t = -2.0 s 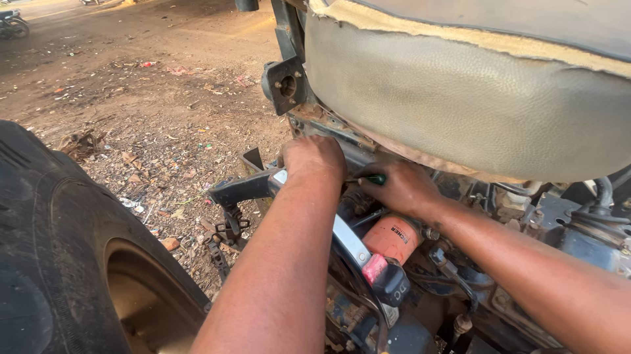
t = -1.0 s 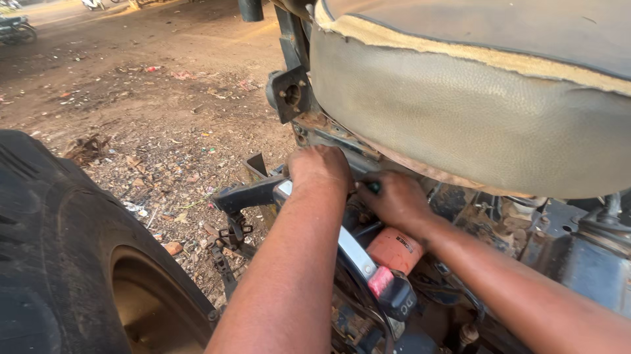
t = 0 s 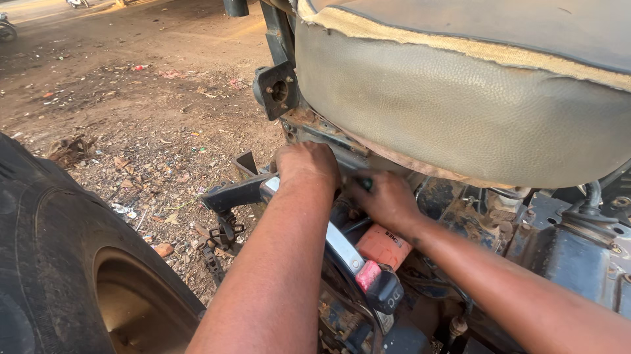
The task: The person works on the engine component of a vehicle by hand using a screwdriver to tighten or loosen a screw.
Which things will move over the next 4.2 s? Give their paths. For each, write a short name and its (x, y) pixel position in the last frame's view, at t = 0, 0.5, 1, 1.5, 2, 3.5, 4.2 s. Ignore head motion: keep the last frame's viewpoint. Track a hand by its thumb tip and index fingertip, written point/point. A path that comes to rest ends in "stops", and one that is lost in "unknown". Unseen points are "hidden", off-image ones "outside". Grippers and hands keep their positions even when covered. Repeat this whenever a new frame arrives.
left hand: (336, 176)/(313, 163) (330, 171)/(315, 158) (333, 178)/(317, 164) (336, 174)/(316, 160) (340, 179)/(315, 166) (313, 147)/(304, 152) (306, 144)/(299, 152)

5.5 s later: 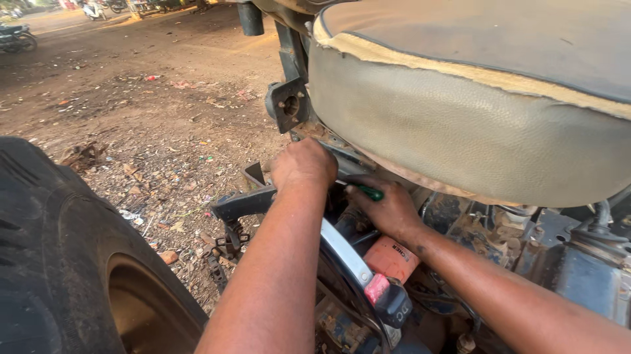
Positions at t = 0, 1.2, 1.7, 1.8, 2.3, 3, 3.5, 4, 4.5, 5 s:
green-handled screwdriver: (368, 192) (367, 189) (369, 194) (367, 206) (377, 186) (389, 193) (360, 213) (387, 195) (381, 194) (385, 191)
right hand: (346, 191)/(347, 179) (348, 185)/(349, 175) (352, 199)/(351, 184) (353, 209)/(348, 198) (355, 198)/(361, 191) (362, 191)/(372, 190) (346, 212)/(351, 207) (361, 196)/(370, 193) (366, 202)/(378, 204) (362, 193)/(369, 191)

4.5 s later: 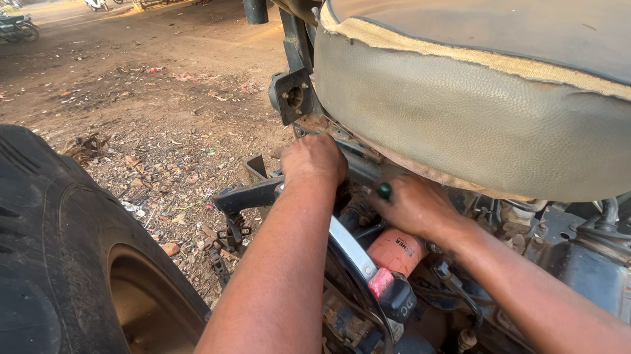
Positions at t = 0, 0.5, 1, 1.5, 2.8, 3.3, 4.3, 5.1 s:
green-handled screwdriver: (384, 191) (388, 188) (386, 192) (391, 190) (392, 185) (392, 184) (368, 178) (374, 188)
right hand: (369, 198)/(381, 201) (365, 189)/(372, 188) (368, 197)/(373, 193) (370, 190)/(378, 189) (369, 180)/(377, 180) (368, 180)/(377, 178) (348, 181)/(373, 180) (355, 184)/(359, 177)

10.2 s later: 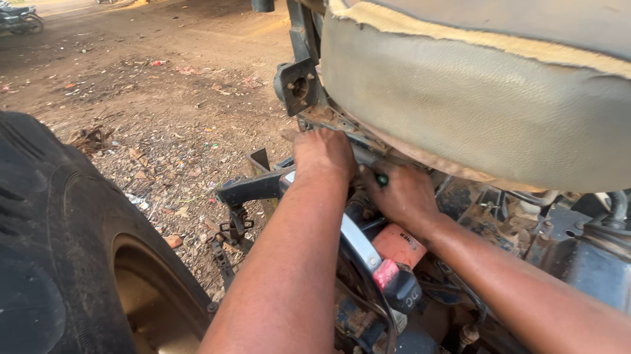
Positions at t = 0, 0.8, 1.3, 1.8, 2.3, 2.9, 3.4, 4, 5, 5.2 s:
green-handled screwdriver: (381, 179) (382, 171) (374, 176) (387, 168) (385, 169) (384, 174) (383, 175) (381, 180) stops
left hand: (346, 155)/(329, 157) (354, 167)/(329, 160) (341, 158)/(325, 160) (340, 157)/(326, 156) (344, 156)/(329, 154) (350, 165)/(327, 161) (342, 158)/(328, 158) (351, 165)/(329, 159) (343, 177)/(335, 167) (345, 178)/(339, 164)
right hand: (364, 173)/(370, 173) (363, 175)/(372, 175) (360, 176)/(368, 175) (364, 171)/(372, 175) (357, 175)/(368, 173) (357, 179)/(367, 178) (364, 175)/(371, 174) (365, 174)/(372, 173) (368, 181)/(374, 188) (365, 179)/(377, 171)

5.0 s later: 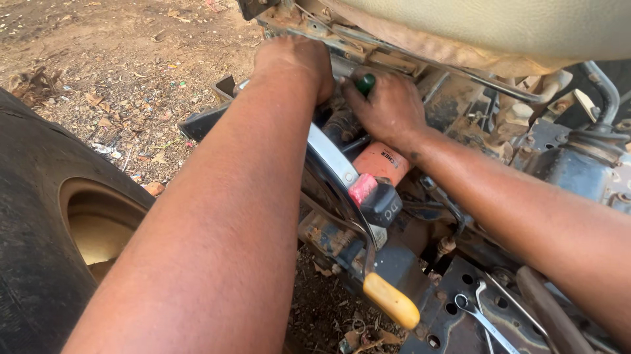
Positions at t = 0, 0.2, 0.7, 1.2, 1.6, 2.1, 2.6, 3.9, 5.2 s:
green-handled screwdriver: (364, 84) (361, 84) (360, 77) (350, 65) (352, 72) (346, 65) (342, 89) (355, 84) (352, 100)
left hand: (315, 81)/(306, 72) (317, 83)/(310, 67) (315, 75)/(308, 60) (319, 79)/(306, 68) (327, 76)/(309, 59) (316, 78)/(305, 67) (321, 73)/(307, 51) (323, 79)/(295, 71) (320, 79)/(297, 73)
right hand: (345, 85)/(353, 95) (340, 81)/(355, 70) (344, 84)/(346, 80) (341, 80)/(358, 77) (345, 85)/(356, 75) (342, 85)/(356, 69) (336, 103)/(358, 94) (337, 98)/(341, 86) (340, 117)/(337, 107)

